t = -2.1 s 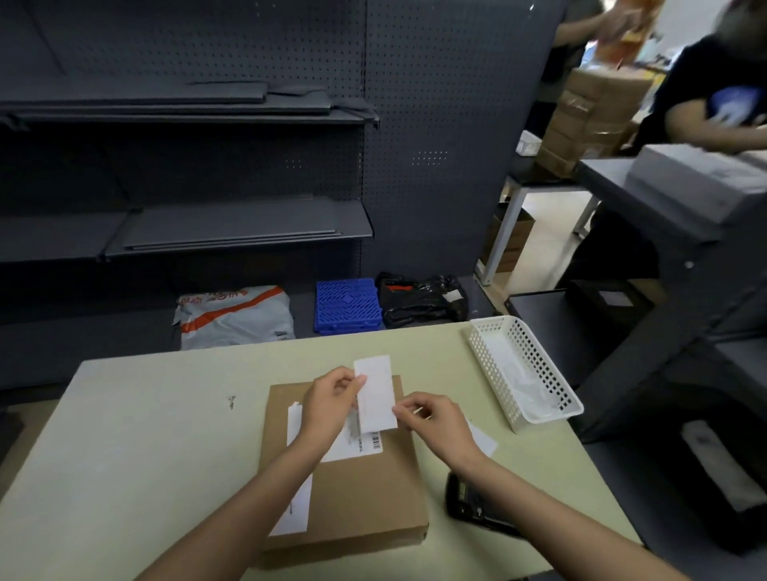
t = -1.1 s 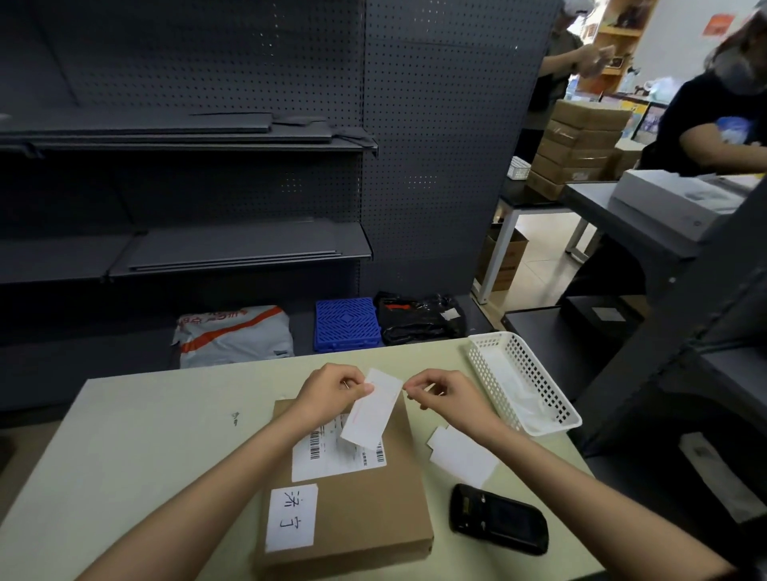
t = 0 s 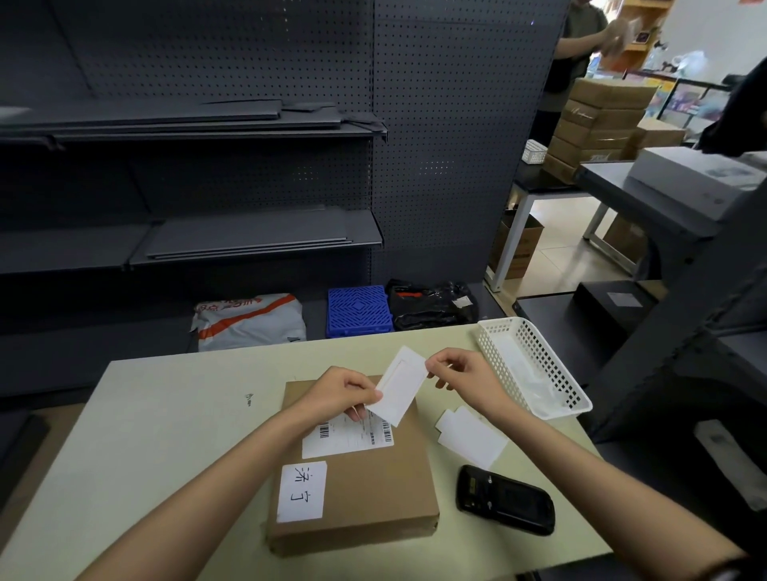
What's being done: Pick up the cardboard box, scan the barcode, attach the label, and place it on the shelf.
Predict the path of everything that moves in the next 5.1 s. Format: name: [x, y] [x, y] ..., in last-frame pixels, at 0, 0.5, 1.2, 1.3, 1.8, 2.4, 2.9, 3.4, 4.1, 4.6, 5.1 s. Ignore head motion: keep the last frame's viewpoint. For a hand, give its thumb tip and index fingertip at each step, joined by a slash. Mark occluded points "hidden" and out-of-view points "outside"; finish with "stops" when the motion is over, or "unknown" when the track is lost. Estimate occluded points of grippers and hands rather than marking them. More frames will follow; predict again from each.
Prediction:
white adhesive label: [399, 386] [402, 385] [410, 372] [410, 372] [384, 373] [376, 379] [373, 391] [370, 391] [424, 408] [483, 431] [524, 441]
translucent label backing paper: hidden hidden hidden hidden hidden hidden hidden hidden [382, 411] [385, 391] [516, 376]
left hand: [379, 396]/[382, 399] [372, 401]/[377, 405] [381, 393]/[385, 396] [379, 394]/[385, 397] [378, 386]/[381, 387] [390, 398]/[393, 401] [390, 402]/[392, 407] [387, 408]/[391, 413] [354, 405]/[356, 409] [378, 396]/[379, 399] [506, 370]/[505, 372]
right hand: [426, 363]/[426, 371] [431, 364]/[428, 371] [421, 372]/[423, 384] [421, 373]/[422, 382] [408, 382]/[412, 370] [390, 401]/[388, 400] [396, 401]/[389, 403] [395, 410]/[388, 409] [450, 405]/[449, 411] [508, 424]/[509, 432] [544, 437]/[536, 434]

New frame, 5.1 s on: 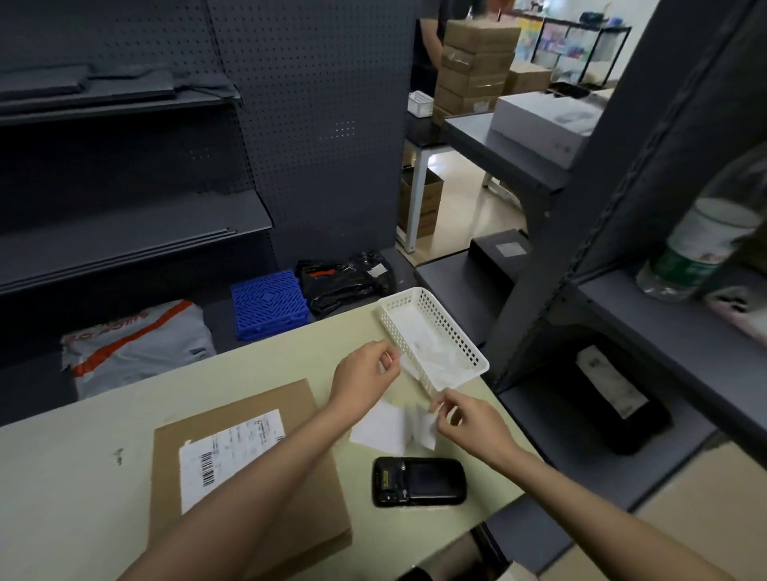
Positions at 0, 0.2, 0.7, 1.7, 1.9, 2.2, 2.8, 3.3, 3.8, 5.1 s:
brown cardboard box with shipping label: [240, 482] [240, 482] [240, 482] [240, 482] [240, 482] [240, 482] [240, 482] [240, 482] [245, 490] outside
white adhesive label: [424, 426] [450, 435] [477, 428] [262, 407] [243, 411] [244, 409] [243, 412] [244, 412] [243, 415] [113, 525]
translucent label backing paper: [406, 363] [437, 348] [461, 365] hidden hidden hidden hidden hidden hidden hidden
left hand: [396, 359]/[396, 362] [431, 340]/[430, 343] [460, 343]/[437, 360] [227, 406]/[227, 407] [209, 413]/[206, 413] [210, 412]/[206, 412] [207, 415]/[206, 421] [204, 422]/[209, 411] [195, 432]/[174, 414] outside
right hand: [442, 418]/[433, 418] [462, 421]/[454, 423] [478, 405]/[476, 409] [297, 395]/[302, 399] [278, 391]/[280, 393] [272, 388]/[274, 397] [267, 392]/[274, 399] [271, 407]/[274, 376] [284, 413]/[291, 381] [215, 465]/[212, 428]

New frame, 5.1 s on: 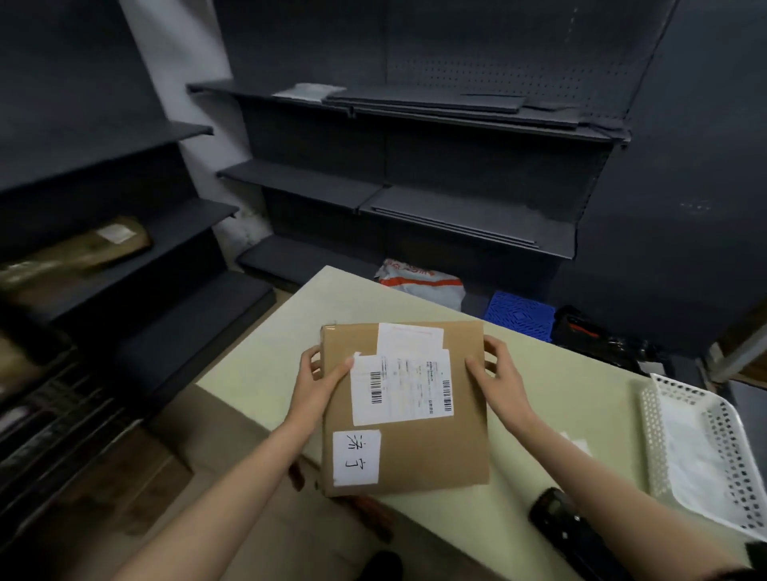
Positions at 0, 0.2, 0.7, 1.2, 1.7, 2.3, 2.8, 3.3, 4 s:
brown cardboard box with shipping label: [404, 407] [350, 425] [118, 478] outside outside outside outside outside outside
white adhesive label: [410, 340] [349, 361] [114, 428] outside outside outside outside outside outside
left hand: [354, 363]/[331, 347] [285, 388]/[259, 379] [12, 504]/outside outside outside outside outside outside outside
right hand: [467, 358]/[476, 338] [407, 357]/[414, 338] [150, 400]/[149, 351] outside outside outside outside outside outside

